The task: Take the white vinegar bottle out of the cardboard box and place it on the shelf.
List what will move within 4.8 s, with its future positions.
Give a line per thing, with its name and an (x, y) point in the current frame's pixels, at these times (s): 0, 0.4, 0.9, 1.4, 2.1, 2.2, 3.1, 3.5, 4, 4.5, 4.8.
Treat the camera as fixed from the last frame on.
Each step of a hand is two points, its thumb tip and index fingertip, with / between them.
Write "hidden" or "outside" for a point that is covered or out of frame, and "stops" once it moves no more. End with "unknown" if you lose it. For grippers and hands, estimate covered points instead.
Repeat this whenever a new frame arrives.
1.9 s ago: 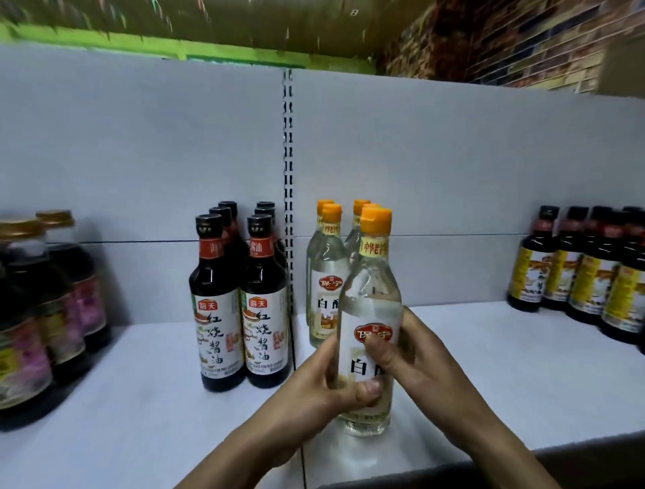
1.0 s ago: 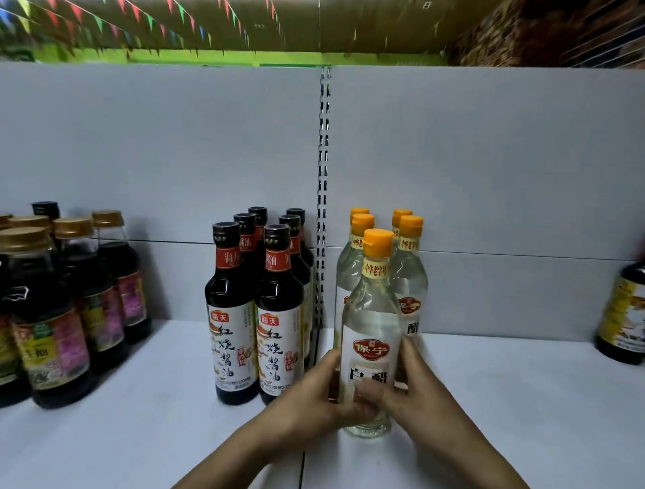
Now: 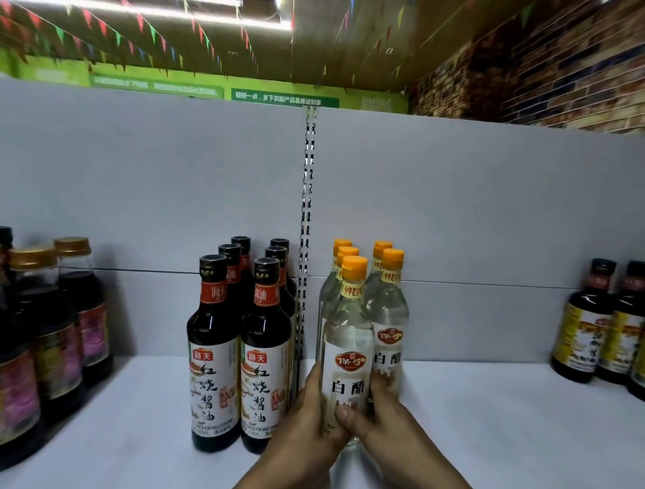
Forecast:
right hand: (336, 407)/(355, 351) (335, 406)/(355, 353) (345, 401)/(355, 361) (403, 451)/(415, 397) outside outside outside outside outside outside outside

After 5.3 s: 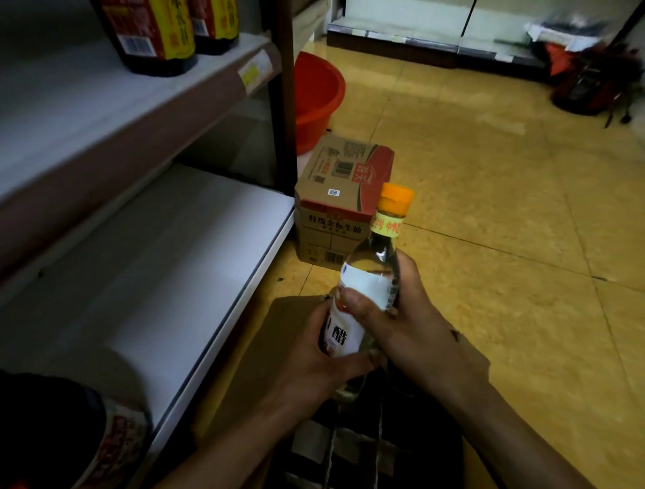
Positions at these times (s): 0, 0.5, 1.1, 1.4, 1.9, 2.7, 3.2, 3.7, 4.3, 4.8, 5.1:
clear white vinegar bottle with orange cap: (367, 292) (381, 283) (353, 262) (342, 248) (355, 443) hidden hidden hidden hidden hidden hidden
left hand: (377, 359)/(361, 306) (373, 368)/(374, 317) (360, 342)/(357, 299) (367, 364)/(358, 317) outside/(363, 478) unknown
right hand: (346, 289)/(364, 247) (397, 263)/(366, 247) (357, 294)/(354, 246) (364, 304)/(352, 261) outside/(356, 402) unknown

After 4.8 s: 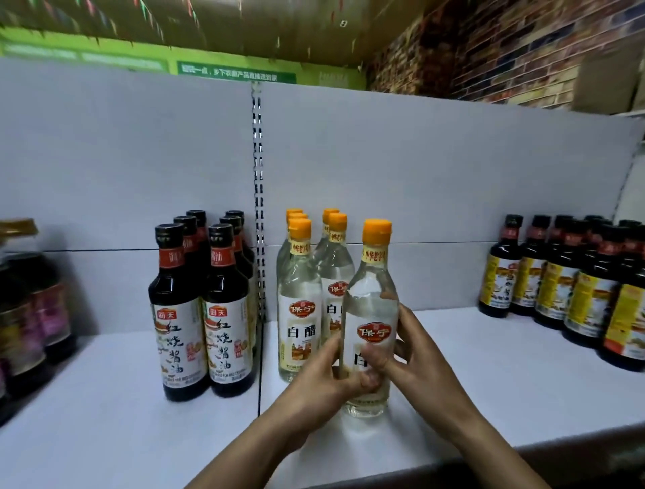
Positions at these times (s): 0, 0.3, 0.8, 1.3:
clear white vinegar bottle with orange cap: (370, 323) (365, 319) (351, 307) (344, 302)
left hand: (381, 374)/(375, 332) (369, 361)/(364, 324) (310, 331)/(292, 316) (321, 334)/(288, 291)
right hand: (362, 350)/(369, 301) (359, 342)/(365, 302) (347, 324)/(353, 288) (340, 316)/(350, 276)

